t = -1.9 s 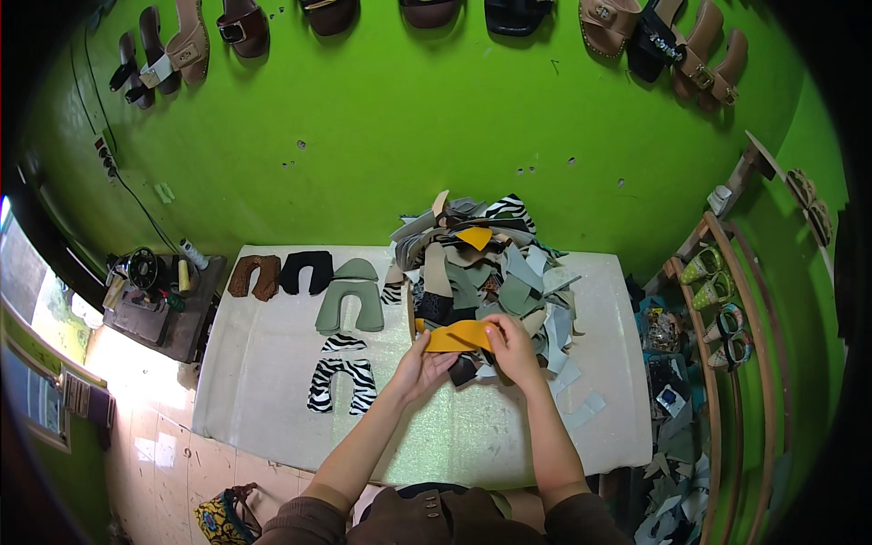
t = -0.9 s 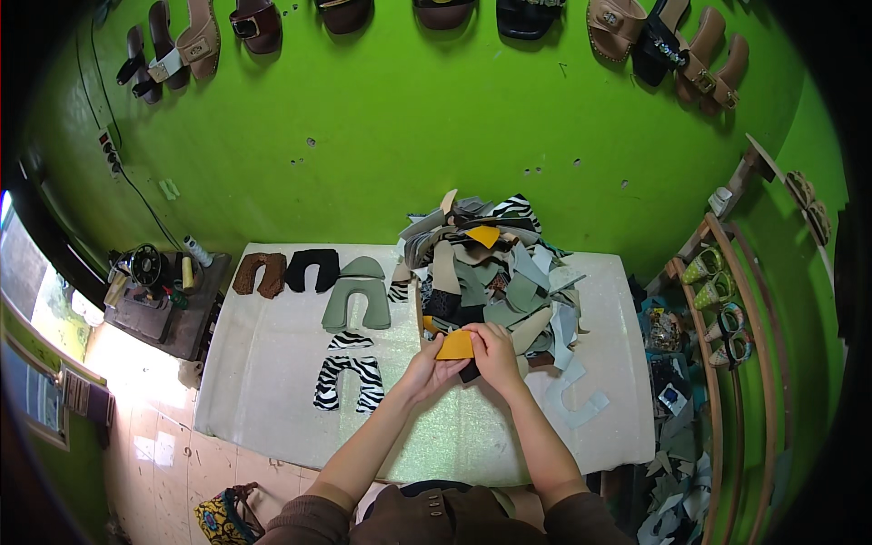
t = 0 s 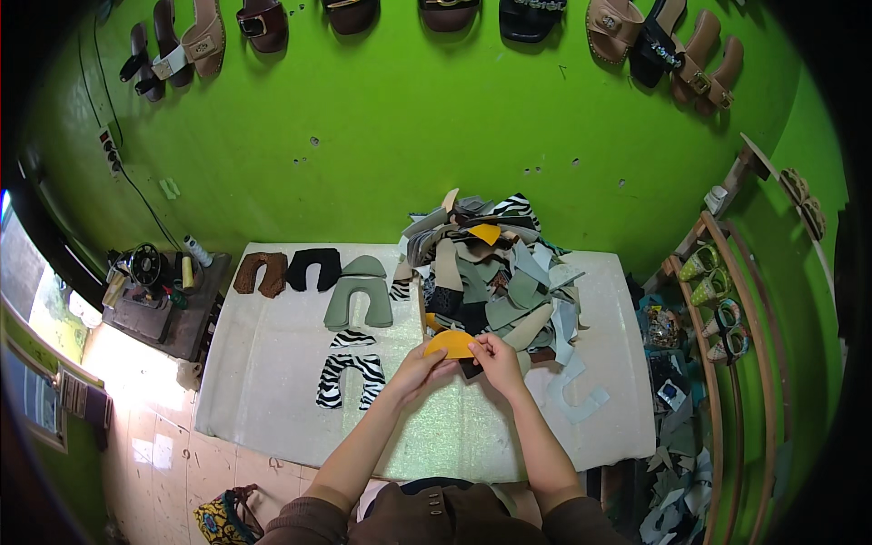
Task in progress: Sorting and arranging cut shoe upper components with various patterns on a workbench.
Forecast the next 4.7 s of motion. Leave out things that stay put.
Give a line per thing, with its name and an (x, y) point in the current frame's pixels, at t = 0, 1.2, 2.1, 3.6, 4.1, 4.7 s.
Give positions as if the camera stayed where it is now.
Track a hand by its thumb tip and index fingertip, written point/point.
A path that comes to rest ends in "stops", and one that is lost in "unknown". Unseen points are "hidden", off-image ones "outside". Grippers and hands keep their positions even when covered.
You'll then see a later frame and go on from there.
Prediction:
yellow half-moon piece: (451, 345) (360, 358) (321, 341) (313, 339) (313, 339) (322, 344)
zebra-print half-moon piece: (353, 339) (353, 339) (353, 339) (377, 338) (370, 336) (367, 336)
left hand: (444, 348)/(450, 339) (341, 366)/(346, 369) (309, 348)/(308, 350) (368, 355)/(370, 351) (343, 354)/(344, 339) (315, 357)/(313, 338)
right hand: (470, 346)/(472, 345) (385, 363)/(387, 362) (342, 345)/(343, 343) (396, 358)/(404, 343) (376, 360)/(380, 347) (337, 359)/(345, 347)

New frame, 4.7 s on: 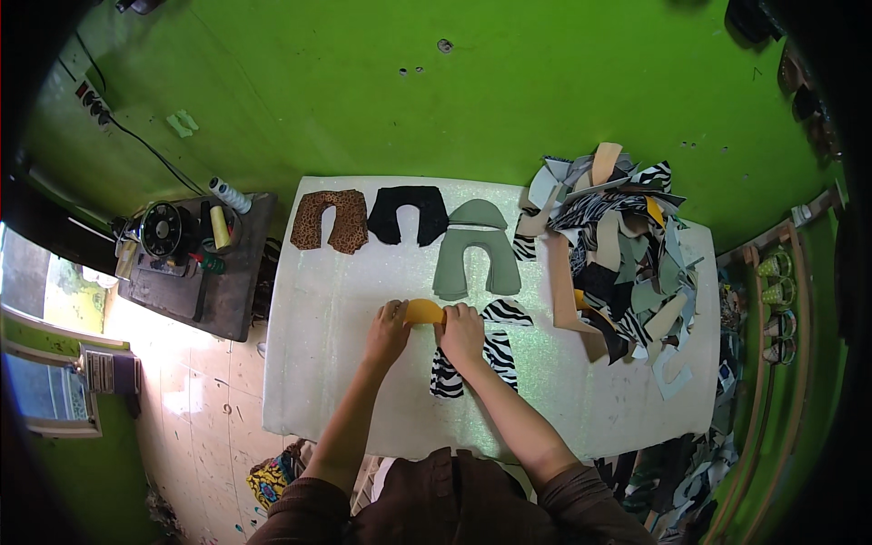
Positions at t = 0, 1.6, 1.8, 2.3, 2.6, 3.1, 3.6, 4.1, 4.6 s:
yellow half-moon piece: (424, 312) (450, 314) stops
green U-shaped upper stack: (477, 259) (474, 256) (477, 257) (459, 257) (395, 279) (323, 280) (314, 276) stops
left hand: (410, 324)/(407, 301) (448, 266)/(436, 263) (452, 268)/(440, 264) (434, 267)/(426, 263) (375, 288)/(373, 283) (308, 289)/(308, 283) (308, 287)/(298, 265) (351, 312)/(345, 289) (456, 364)/(436, 338)
right hand: (439, 326)/(448, 311) (505, 268)/(522, 262) (502, 272)/(510, 268) (485, 266)/(486, 259) (420, 284)/(421, 276) (346, 290)/(351, 282) (338, 294)/(350, 269) (372, 316)/(373, 295) (507, 361)/(526, 345)

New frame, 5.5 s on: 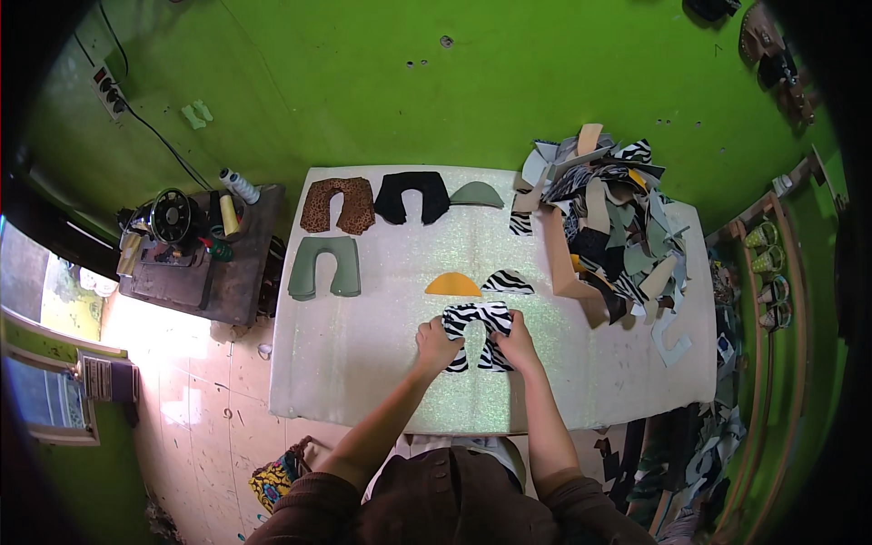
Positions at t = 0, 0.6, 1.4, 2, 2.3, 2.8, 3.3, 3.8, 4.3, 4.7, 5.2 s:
yellow half-moon piece: (452, 285) (452, 285) (452, 285) (452, 285) (452, 285) (456, 285) (460, 287) (467, 227) (469, 218) stops
zebra-print U-shaped upper stack: (477, 328) (431, 286) (398, 255) (393, 245) (396, 249) (389, 254) stops
left hand: (463, 341)/(437, 317) (410, 300)/(410, 285) (383, 264)/(363, 243) (388, 268)/(380, 243) (399, 273)/(392, 250) (450, 293)/(446, 279) (446, 289)/(446, 284) (450, 237)/(445, 230) (450, 231)/(449, 228) (493, 298)/(485, 281) (491, 299)/(486, 285)
right hand: (493, 333)/(506, 314) (452, 293)/(450, 273) (419, 250)/(428, 243) (411, 266)/(421, 241) (432, 263)/(437, 242) (467, 297)/(463, 274) (467, 292)/(465, 287) (480, 239)/(483, 228) (484, 233)/(488, 224) (513, 290)/(519, 274) (517, 295)/(517, 279)

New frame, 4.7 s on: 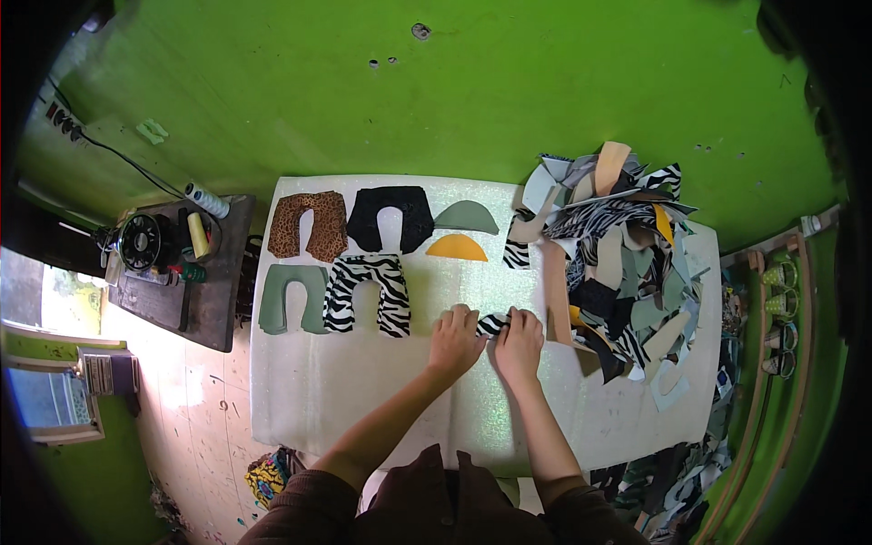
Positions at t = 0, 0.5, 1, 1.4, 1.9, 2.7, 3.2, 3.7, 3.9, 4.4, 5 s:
zebra-print half-moon piece: (492, 324) (498, 328) (453, 285) (451, 279) (454, 287) stops
black U-shaped upper: (597, 300) (597, 300) (597, 300) (597, 300) (597, 300) (601, 302) (603, 316) (608, 314) (607, 301) (569, 333) (534, 327)
black U-shaped upper: hidden hidden hidden hidden hidden hidden hidden (627, 309) (641, 293) (606, 312) (580, 294)
left hand: (482, 334)/(475, 315) (480, 334)/(476, 319) (436, 291)/(430, 279) (437, 288)/(429, 279) (464, 331)/(461, 308) (580, 312)/(590, 286) (589, 310)/(588, 295) (608, 301)/(609, 289) (590, 295)/(588, 285) (549, 312)/(545, 326) (518, 297)/(521, 276)
right hand: (506, 327)/(514, 309) (509, 331)/(512, 313) (477, 282)/(472, 277) (469, 287)/(469, 276) (470, 336)/(473, 322) (615, 313)/(619, 301) (615, 320)/(623, 313) (621, 308)/(625, 294) (649, 298)/(648, 287) (620, 309)/(618, 297) (596, 305)/(594, 298)

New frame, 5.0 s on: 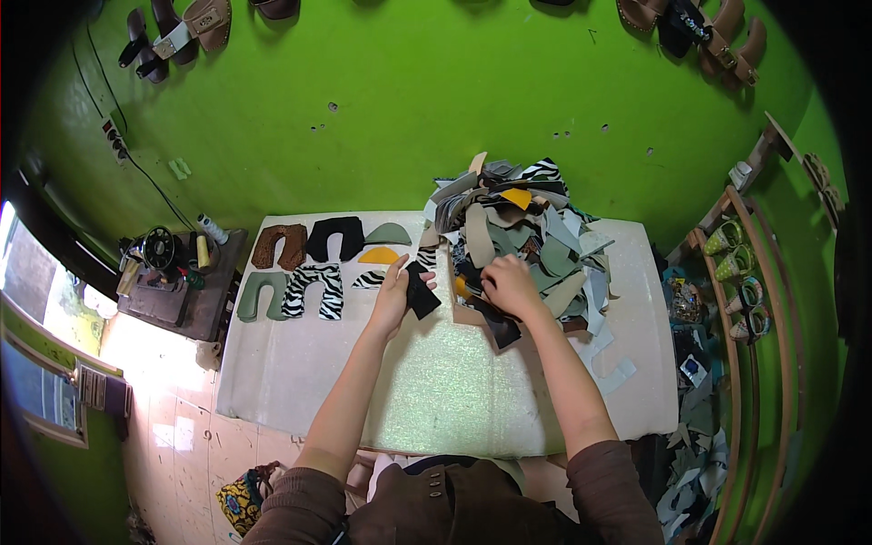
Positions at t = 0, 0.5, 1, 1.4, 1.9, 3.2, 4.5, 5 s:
black U-shaped upper: (420, 292) (443, 297) (443, 303) (452, 320) (453, 322) (453, 311) (343, 274) (340, 238)
black U-shaped upper: (471, 275) (509, 294) (453, 302) (458, 318) (457, 322) (459, 310) (344, 273) (340, 237)
left hand: (404, 268)/(413, 259) (438, 274)/(450, 273) (421, 261)/(458, 277) (458, 316)/(465, 291) (453, 296)/(462, 290) (440, 310)/(432, 270) (325, 276)/(327, 279) (321, 237)/(320, 235)
right hand: (488, 283)/(487, 278) (500, 266)/(497, 262) (480, 300)/(466, 289) (477, 317)/(467, 295) (483, 326)/(484, 315) (478, 318)/(475, 308) (371, 278)/(369, 277) (363, 236)/(368, 232)

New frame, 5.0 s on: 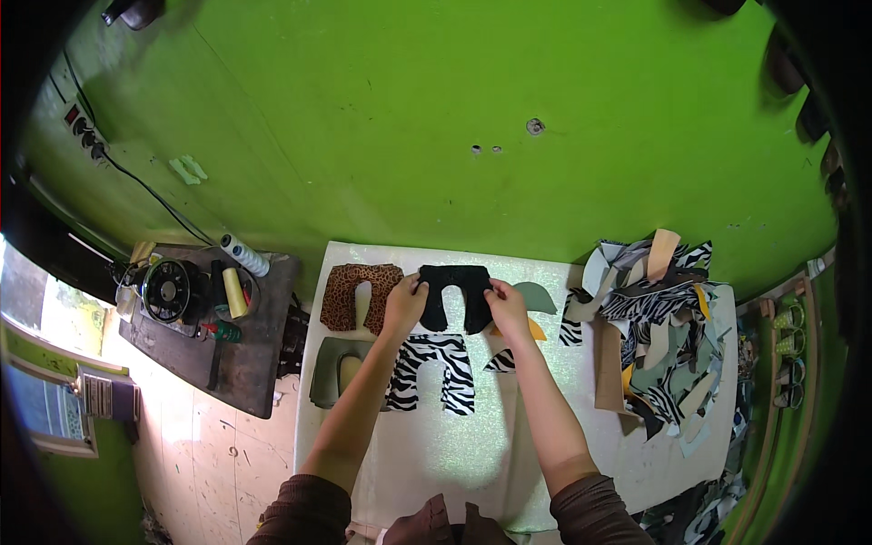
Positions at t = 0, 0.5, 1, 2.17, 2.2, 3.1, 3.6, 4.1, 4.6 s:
zebra-print half-moon piece: hidden hidden (658, 402) (640, 381) (641, 382) (642, 401) (629, 402) (603, 418) (540, 403)
left hand: (424, 283)/(417, 276) (473, 366)/(470, 346) (566, 414)/(566, 397) (614, 417)/(625, 396) (616, 417)/(626, 396) (625, 407)/(626, 391) (614, 403)/(616, 385) (577, 411)/(587, 392) (521, 414)/(521, 405)
right hand: (488, 290)/(489, 282) (496, 357)/(494, 343) (575, 418)/(575, 407) (653, 379)/(650, 373) (654, 379)/(652, 374) (658, 409)/(668, 384) (641, 410)/(642, 392) (614, 425)/(616, 400) (558, 411)/(558, 396)

